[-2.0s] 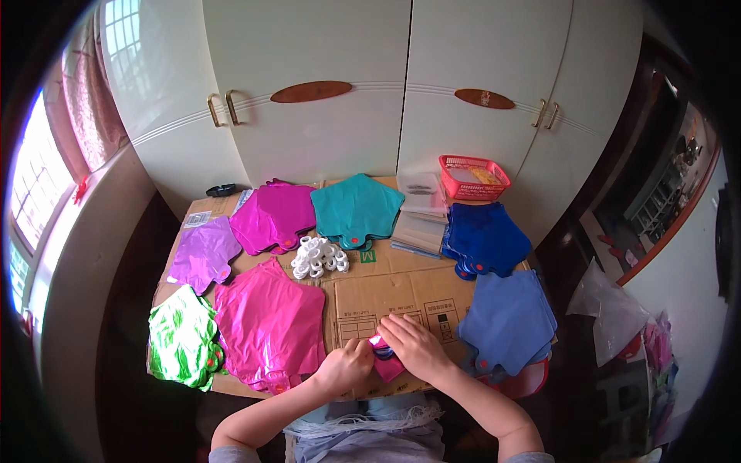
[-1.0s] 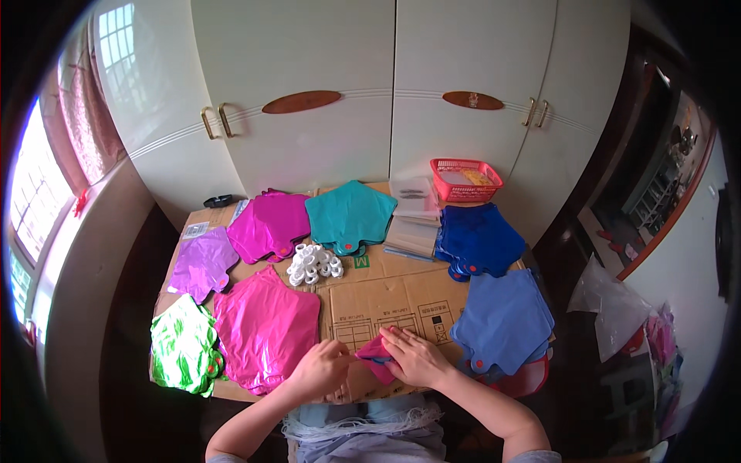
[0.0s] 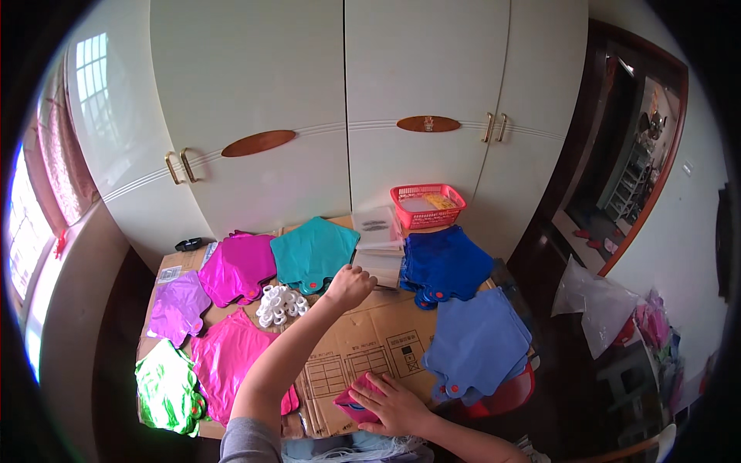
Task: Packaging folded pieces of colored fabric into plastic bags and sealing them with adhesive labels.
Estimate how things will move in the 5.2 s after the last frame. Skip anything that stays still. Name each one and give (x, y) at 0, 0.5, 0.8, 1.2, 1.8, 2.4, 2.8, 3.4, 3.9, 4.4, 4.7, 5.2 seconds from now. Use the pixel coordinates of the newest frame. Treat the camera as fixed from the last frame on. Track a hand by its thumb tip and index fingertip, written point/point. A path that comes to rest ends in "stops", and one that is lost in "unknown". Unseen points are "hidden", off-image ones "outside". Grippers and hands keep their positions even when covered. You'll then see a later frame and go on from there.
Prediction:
folded pink foil balloon: (360, 399) (359, 399) (360, 401) (363, 406) (346, 371) (343, 375) (341, 374) (345, 376) (343, 379) stops
backing card with blue barcode strip: (381, 270) (379, 269) (374, 269) (363, 305) (344, 369) (348, 369) (345, 369) (347, 370) (346, 373) stops
small white ribbon roll: hidden hidden hidden hidden hidden hidden hidden hidden hidden hidden (311, 303) (336, 348)
small white ribbon roll: hidden hidden hidden hidden hidden hidden hidden hidden hidden (305, 311) (307, 310) (321, 325)
left hand: (364, 287)/(363, 289) (361, 286)/(361, 287) (352, 280)/(353, 282) (333, 323)/(336, 319) (306, 412)/(305, 400) (331, 421)/(330, 394) (336, 421)/(334, 395) (342, 427)/(347, 400) (349, 438)/(354, 406) (355, 426)/(361, 401) (345, 417)/(359, 399) (343, 417)/(358, 397)
right hand: (360, 426)/(353, 390) (360, 426)/(353, 390) (361, 425)/(354, 390) (375, 428)/(359, 395) (340, 364)/(343, 353) (331, 377)/(342, 354) (343, 372)/(332, 351) (353, 369)/(335, 353) (368, 385)/(342, 366) (317, 326)/(312, 319) (312, 314)/(315, 313) (346, 361)/(350, 353)

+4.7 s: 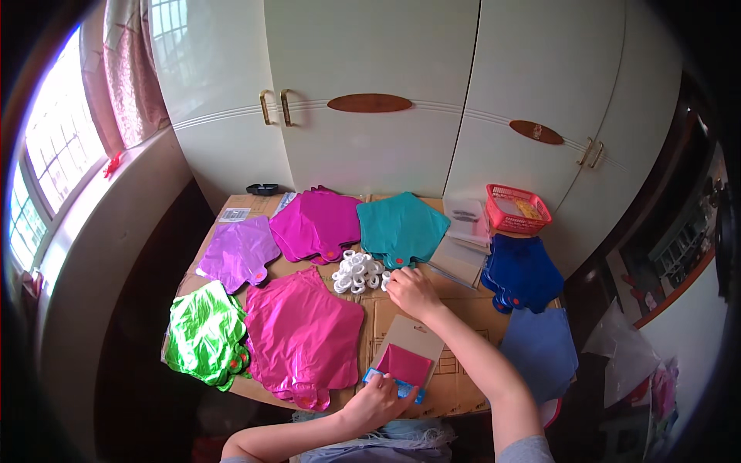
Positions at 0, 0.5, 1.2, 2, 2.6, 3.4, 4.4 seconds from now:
small white ribbon roll: (390, 278) (406, 330) (407, 329) hidden hidden hidden hidden
small white ribbon roll: (386, 285) (398, 304) (398, 304) (398, 304) (398, 304) (398, 304) (382, 282)
right hand: (389, 289)/(393, 289) (413, 345)/(419, 338) (406, 345)/(411, 323) (407, 368)/(399, 355) (406, 360)/(404, 356) (385, 342)/(373, 324) (401, 275)/(387, 268)

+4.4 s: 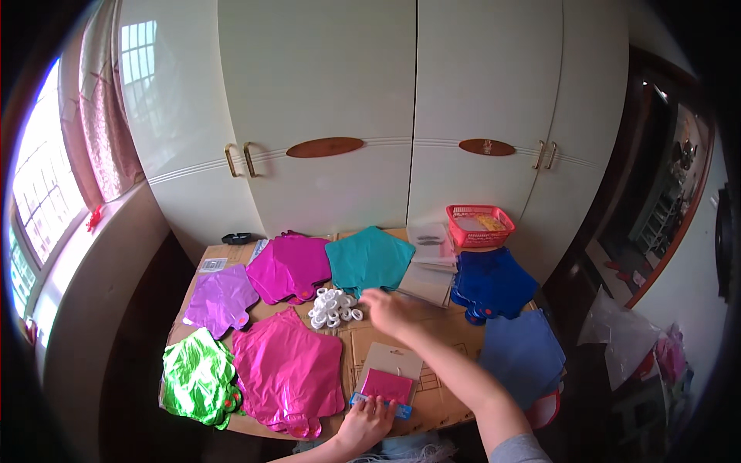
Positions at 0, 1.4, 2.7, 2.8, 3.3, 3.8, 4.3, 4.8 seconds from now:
folded pink foil balloon: (387, 387) (388, 388) (385, 387) (387, 386) (375, 372) (380, 396) (381, 397) (389, 399)
backing card with blue barcode strip: (389, 377) (390, 379) (387, 377) (389, 377) (380, 361) (384, 387) (384, 388) (391, 390)
clear plastic bag: (428, 241) (432, 241) (435, 247) (436, 275) (433, 354) (440, 353) (448, 354) (419, 356)
left hand: (384, 418)/(393, 400) (384, 420)/(393, 400) (383, 418)/(393, 400) (383, 417)/(394, 399) (371, 404)/(380, 383) (376, 427)/(386, 410) (375, 427)/(386, 412) (380, 428)/(392, 416)
right hand: (374, 305)/(361, 300) (439, 262)/(441, 258) (433, 273)/(436, 272) (429, 314)/(430, 312) (430, 371)/(430, 359) (434, 367)/(429, 360) (430, 364)/(429, 359) (414, 368)/(413, 365)

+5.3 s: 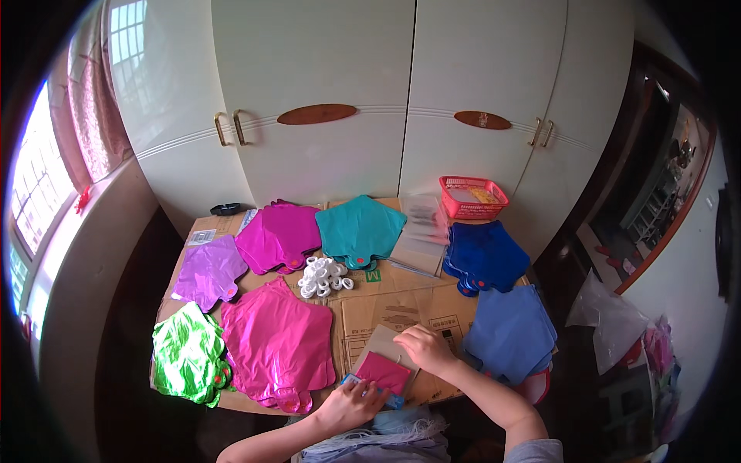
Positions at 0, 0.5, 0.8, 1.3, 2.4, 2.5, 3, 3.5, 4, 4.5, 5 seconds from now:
folded pink foil balloon: (383, 373) (385, 378) (387, 373) (386, 373) (387, 370) (387, 370) (387, 368) (386, 363) (388, 344) (393, 337) (397, 332)
backing card with blue barcode strip: (386, 363) (388, 368) (389, 364) (389, 365) (389, 362) (390, 362) (390, 359) (390, 354) (394, 337) (395, 326) (397, 321)
clear plastic bag: (401, 325) (405, 323) (406, 329) (406, 331) (409, 328) (410, 327) (417, 321) (408, 326) (400, 326) (395, 325) (398, 315)
left hand: (372, 402)/(386, 389) (376, 410)/(389, 394) (382, 404)/(392, 388) (381, 404)/(393, 389) (380, 403)/(391, 388) (378, 403)/(389, 388) (375, 400)/(391, 384) (376, 397)/(390, 380) (385, 377)/(399, 360) (385, 369)/(400, 351) (374, 367)/(380, 353)
right hand: (404, 342)/(400, 339) (407, 340)/(405, 338) (404, 349)/(402, 346) (401, 367)/(399, 361) (403, 348)/(403, 337) (405, 346)/(405, 337) (406, 346)/(409, 347) (402, 344)/(403, 347) (396, 341)/(395, 337) (410, 359)/(405, 339) (414, 357)/(408, 347)

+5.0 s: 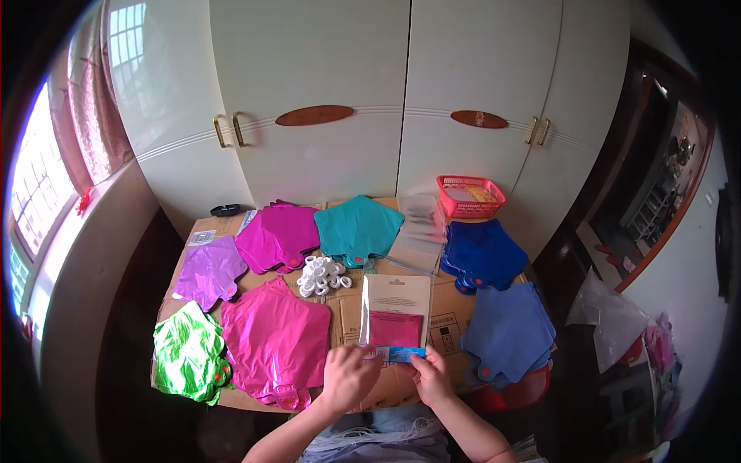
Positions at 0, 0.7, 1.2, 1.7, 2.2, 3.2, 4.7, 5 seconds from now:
folded pink foil balloon: (395, 330) (390, 338) (390, 338) (392, 336) (393, 340) (379, 327) (377, 338) (377, 338)
backing card with blue barcode strip: (395, 318) (392, 324) (393, 324) (394, 321) (394, 325) (378, 314) (375, 331) (375, 331)
clear plastic bag: (396, 313) (391, 319) (392, 320) (394, 318) (394, 323) (378, 314) (375, 330) (375, 330)
left hand: (372, 364)/(378, 350) (365, 357)/(367, 355) (375, 352)/(370, 350) (352, 344)/(364, 350) (357, 355)/(364, 364) (364, 358)/(362, 354) (372, 372)/(374, 367) (374, 366)/(378, 359)
right hand: (412, 354)/(406, 345) (414, 361)/(406, 347) (410, 363)/(407, 347) (411, 363)/(410, 344) (412, 361)/(408, 351) (398, 362)/(409, 343) (434, 260)/(436, 255) (436, 261)/(436, 256)

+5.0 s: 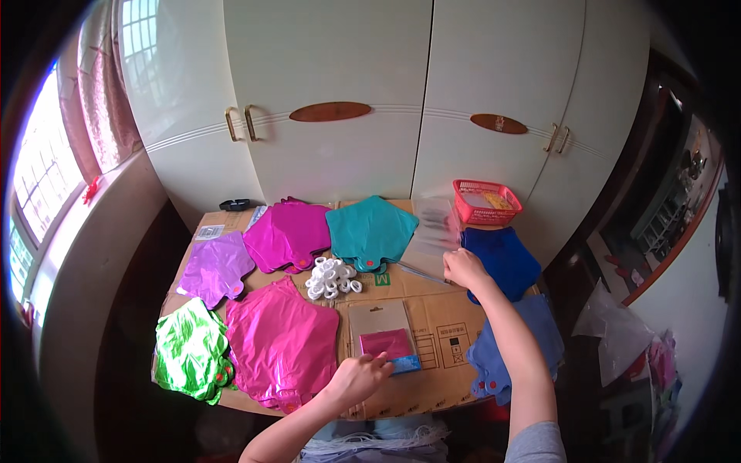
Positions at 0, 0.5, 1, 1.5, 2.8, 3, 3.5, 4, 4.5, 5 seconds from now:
thin clear straw: (425, 273) (402, 389) (411, 351) (409, 342) stops
left hand: (380, 374)/(384, 368) (379, 373)/(382, 366) (382, 382)/(386, 374) (383, 381)/(384, 377) (412, 384)/(408, 380) (406, 384)/(403, 382) (407, 387)/(406, 379) (405, 383)/(403, 379) (399, 382)/(399, 379) (407, 385)/(407, 380)
right hand: (448, 268)/(448, 263) (416, 410)/(415, 406) (415, 382)/(416, 376) (417, 385)/(415, 363) (427, 375)/(411, 366) (418, 383)/(407, 370) (412, 385)/(407, 369) stops

